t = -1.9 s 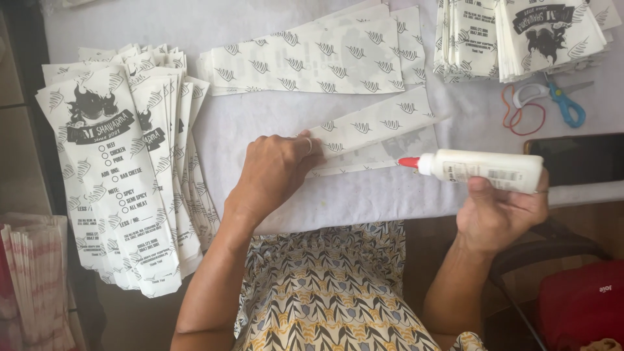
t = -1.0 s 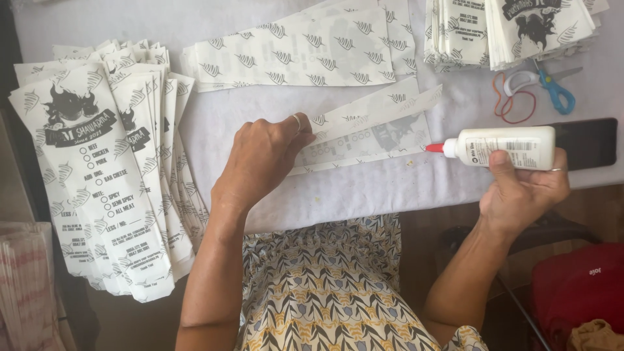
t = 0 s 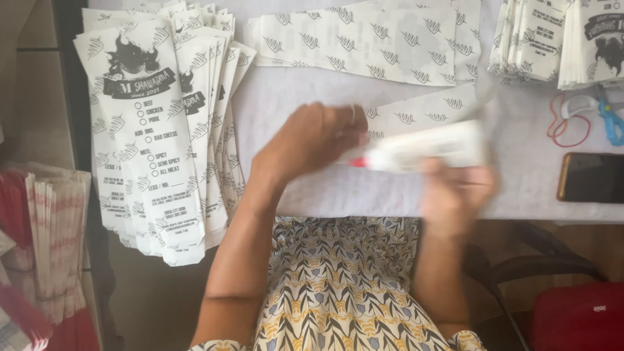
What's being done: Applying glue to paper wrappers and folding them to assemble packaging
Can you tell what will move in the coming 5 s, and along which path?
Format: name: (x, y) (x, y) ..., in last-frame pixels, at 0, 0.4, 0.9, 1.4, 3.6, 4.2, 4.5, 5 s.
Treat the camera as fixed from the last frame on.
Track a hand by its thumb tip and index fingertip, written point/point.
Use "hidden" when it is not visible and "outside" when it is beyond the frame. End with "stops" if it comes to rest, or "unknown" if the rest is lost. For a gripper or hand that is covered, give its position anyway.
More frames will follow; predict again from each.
white glue bottle with red tip: (424, 149) (520, 150) (526, 156) (526, 156) (526, 156) (573, 164) (513, 182) (495, 175)
printed white paper wrapper: (400, 119) (393, 130) (390, 132) (392, 198) (165, 142) stops
printed white paper wrapper: (359, 44) (359, 44) (359, 44) (360, 49) (387, 145) (379, 144) (382, 141) (383, 139)
left hand: (361, 144)/(362, 131) (354, 167)/(368, 158) (316, 187)/(321, 163) (365, 216)/(386, 202) (367, 172)/(370, 154) (358, 131)/(346, 132) stops
right hand: (423, 151)/(447, 141) (531, 147)/(540, 124) (457, 187)/(482, 149) (437, 89)/(423, 58) unknown

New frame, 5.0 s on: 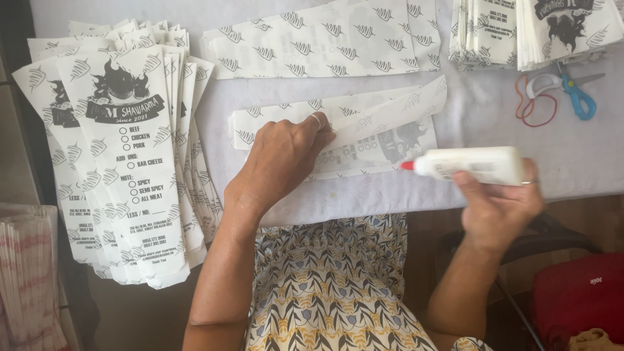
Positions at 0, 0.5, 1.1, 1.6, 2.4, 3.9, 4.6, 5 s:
white glue bottle with red tip: (468, 165) (506, 166) (373, 167) (359, 157) (498, 150) (497, 154) (460, 163) (515, 158)
printed white paper wrapper: (356, 139) (355, 140) (351, 131) (348, 130) (347, 144) (119, 171) stops
printed white paper wrapper: (302, 109) (302, 109) (302, 109) (302, 109) (302, 109) (336, 139) (354, 135) (354, 136)
left hand: (327, 133)/(314, 135) (327, 133)/(308, 141) (323, 123)/(320, 111) (326, 132)/(322, 127) (317, 196)/(336, 171) (310, 170)/(316, 145) (311, 139)/(306, 144) (306, 131)/(301, 139)
right hand: (460, 172)/(495, 163) (495, 168)/(527, 168) (367, 177)/(398, 155) (362, 170)/(385, 143) (385, 203)/(390, 154) (495, 162)/(514, 137) (451, 169)/(485, 158) (498, 158)/(539, 153)

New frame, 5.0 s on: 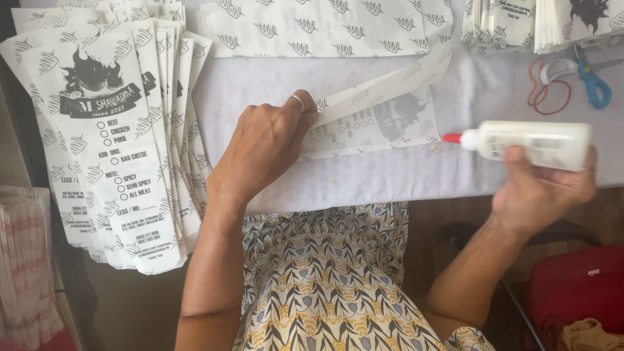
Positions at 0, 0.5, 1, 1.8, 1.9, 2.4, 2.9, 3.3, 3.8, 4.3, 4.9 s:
white glue bottle with red tip: (527, 144) (492, 141) (333, 153) (496, 129) (519, 132) (519, 132) (519, 132) (519, 132) (519, 132) (514, 141) (583, 165)
printed white paper wrapper: (359, 117) (354, 117) (349, 110) (344, 121) (348, 120) (351, 132) (235, 140) (144, 137) (141, 142) stops
printed white paper wrapper: (322, 26) (322, 26) (322, 26) (322, 26) (322, 26) (322, 26) (322, 26) (322, 26) (353, 103) (359, 119) (363, 121)
left hand: (308, 112)/(302, 121) (306, 108)/(298, 120) (301, 102)/(303, 108) (331, 177)/(342, 154) (332, 178)/(343, 155) (347, 210)/(346, 161) (195, 182)/(175, 187) (133, 167)/(122, 162) (320, 139)/(328, 111) (331, 147)/(337, 134) (331, 132)/(322, 131)
right hand: (507, 145)/(551, 140) (478, 144)/(512, 136) (332, 161)/(357, 140) (495, 127)/(513, 104) (420, 154)/(431, 119) (447, 149)/(468, 118) outside (442, 82)/(453, 45) (444, 142)/(412, 124) (508, 149)/(524, 133) (563, 165)/(613, 152)

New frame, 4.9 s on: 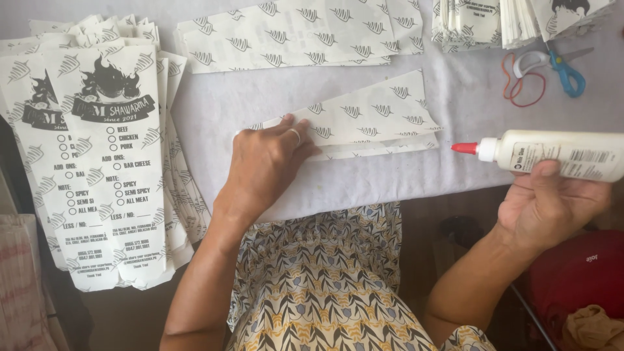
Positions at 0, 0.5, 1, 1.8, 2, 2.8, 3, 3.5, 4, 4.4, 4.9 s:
white glue bottle with red tip: (554, 156) (453, 152) (509, 150) (353, 149) (315, 152) (476, 125) stops
printed white paper wrapper: (346, 125) (349, 124) (353, 120) (354, 107) (358, 106) (349, 127) stops
left hand: (310, 139)/(300, 139) (306, 125)/(288, 131) (305, 121)/(285, 130) (297, 111)/(294, 110) (301, 108)/(288, 117) (317, 158)/(321, 158) (314, 160)/(323, 153) (318, 165)/(327, 154) (316, 192)/(318, 159) (289, 187)/(277, 175) (356, 212)/(328, 156)
right hand: (539, 156)/(586, 141) (447, 157)/(482, 155) (500, 150)/(537, 148) (348, 157)/(377, 140) (316, 160)/(340, 145) (447, 134)/(444, 135) (409, 147)/(407, 148) (411, 147)/(407, 148) (362, 198)/(370, 144) (391, 196)/(411, 142) (408, 183)/(433, 133)

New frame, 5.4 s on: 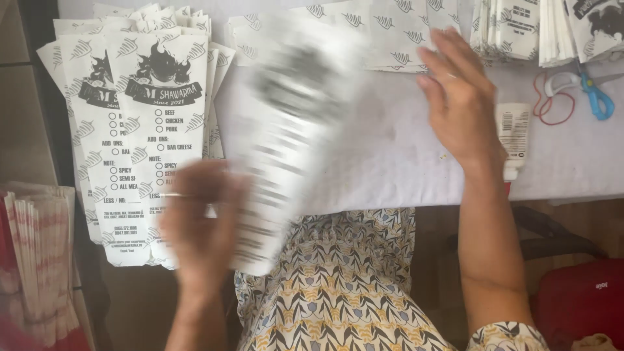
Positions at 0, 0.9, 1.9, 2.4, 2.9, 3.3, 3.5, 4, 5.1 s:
white glue bottle with red tip: (513, 137) (506, 139) (539, 165) (517, 158) (386, 164) (327, 164) (480, 149) (517, 164) (517, 164)
printed white paper wrapper: (283, 146) (141, 144) (141, 144) (141, 144) (141, 144) (141, 144) (141, 144) (141, 144) hidden
printed white paper wrapper: (375, 37) (376, 131) (383, 133) (384, 132) (380, 126) (386, 126) (368, 134) (373, 131) (154, 133)
printed white paper wrapper: hidden (331, 41) (331, 41) (331, 41) (331, 41) (331, 41) (331, 41) (331, 41) (353, 102)
left hand: (248, 183)/(225, 169) (333, 171)/(345, 156) (330, 137)/(325, 143) (332, 134)/(322, 142) (325, 127)/(323, 127) (323, 125)/(327, 125) (344, 175)/(347, 147) (347, 194)/(354, 163) (148, 167)/(128, 162)
right hand: (421, 75)/(422, 51) (494, 156)/(534, 126) (525, 164)/(563, 164) (509, 159)/(539, 154) (378, 172)/(406, 154) (327, 176)/(343, 156) (485, 151)/(500, 132) (367, 203)/(383, 146) (453, 136)/(421, 121)

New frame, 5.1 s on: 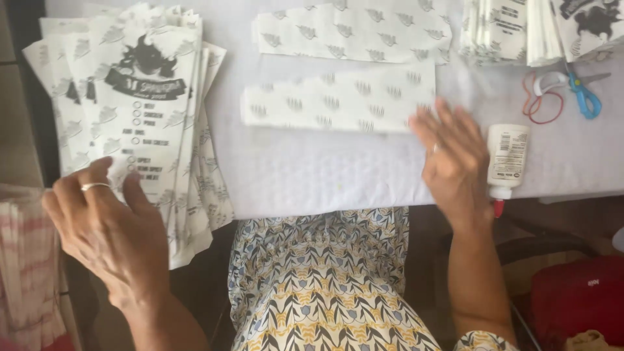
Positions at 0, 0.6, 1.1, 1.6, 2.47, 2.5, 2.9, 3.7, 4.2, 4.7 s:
white glue bottle with red tip: (506, 160) (505, 161) (552, 177) (439, 159) (477, 150) (469, 151) (365, 158) (494, 144) stops
printed white paper wrapper: (343, 99) (353, 129) (355, 129) (361, 127) (360, 128) (361, 128) (363, 119) (353, 131) stops
left hand: (135, 166)/(114, 161) (319, 161)/(333, 147) (314, 158)/(326, 151) (318, 136)/(304, 147) (317, 130)/(299, 140) (316, 129)/(298, 141) (310, 121)/(311, 120) (323, 166)/(332, 158) (325, 172)/(334, 165) (327, 199)/(334, 161)
right hand: (443, 133)/(411, 118) (493, 162)/(516, 145) (541, 178)/(584, 154) (434, 162)/(469, 159) (474, 155)/(502, 145) (465, 156)/(493, 148) (359, 164)/(389, 147) (498, 136)/(523, 120) (415, 150)/(408, 151) (378, 178)/(377, 145)

